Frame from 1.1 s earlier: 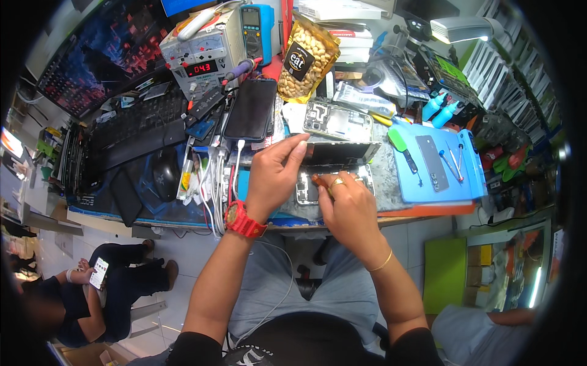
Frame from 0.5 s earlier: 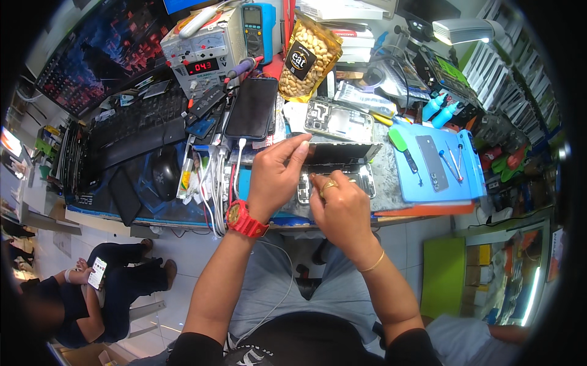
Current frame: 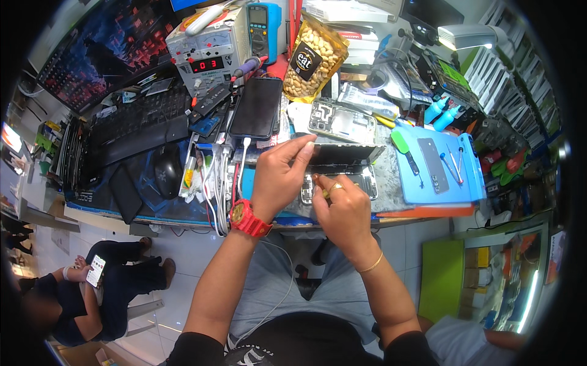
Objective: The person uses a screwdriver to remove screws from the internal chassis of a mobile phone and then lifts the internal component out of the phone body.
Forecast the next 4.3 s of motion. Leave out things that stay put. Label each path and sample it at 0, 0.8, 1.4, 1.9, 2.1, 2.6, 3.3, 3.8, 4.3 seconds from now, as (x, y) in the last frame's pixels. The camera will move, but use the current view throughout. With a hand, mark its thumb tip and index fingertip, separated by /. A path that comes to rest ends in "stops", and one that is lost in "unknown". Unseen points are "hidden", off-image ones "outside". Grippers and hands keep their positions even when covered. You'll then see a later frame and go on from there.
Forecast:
small orange screwdriver: (321, 188) (346, 196) (341, 202) (330, 199) (336, 199) (444, 165) (471, 159) stops
black phone screen assembly: (343, 156) (341, 152) (334, 147) (327, 138) (337, 147) (334, 144) (331, 149) (328, 151) (333, 148)
left hand: (309, 147)/(312, 136) (313, 144)/(312, 138) (312, 140)/(310, 138) (307, 134)/(304, 136) (311, 139)/(307, 139) (306, 138)/(302, 139) (305, 142)/(302, 141) (348, 211)/(346, 189) (350, 210)/(346, 188)
right hand: (318, 190)/(319, 179) (344, 205)/(347, 192) (331, 205)/(333, 194) (320, 204)/(323, 194) (324, 203)/(325, 194) (433, 166)/(435, 162) (362, 158)/(365, 138) (362, 153)/(362, 139) (363, 149)/(365, 139)

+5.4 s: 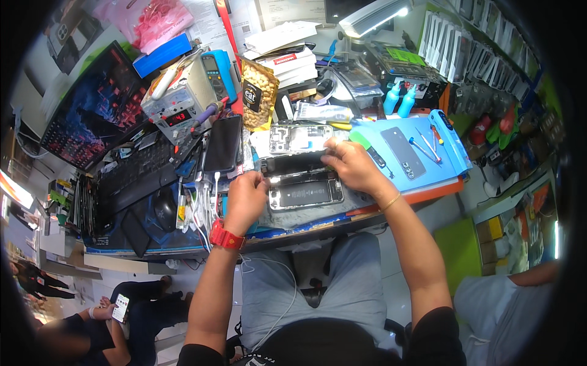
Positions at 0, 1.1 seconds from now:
black phone screen assembly: (295, 163) (301, 140)
left hand: (267, 180)/(262, 187) (279, 174)/(273, 177)
right hand: (324, 158)/(325, 150) (336, 142)/(336, 136)

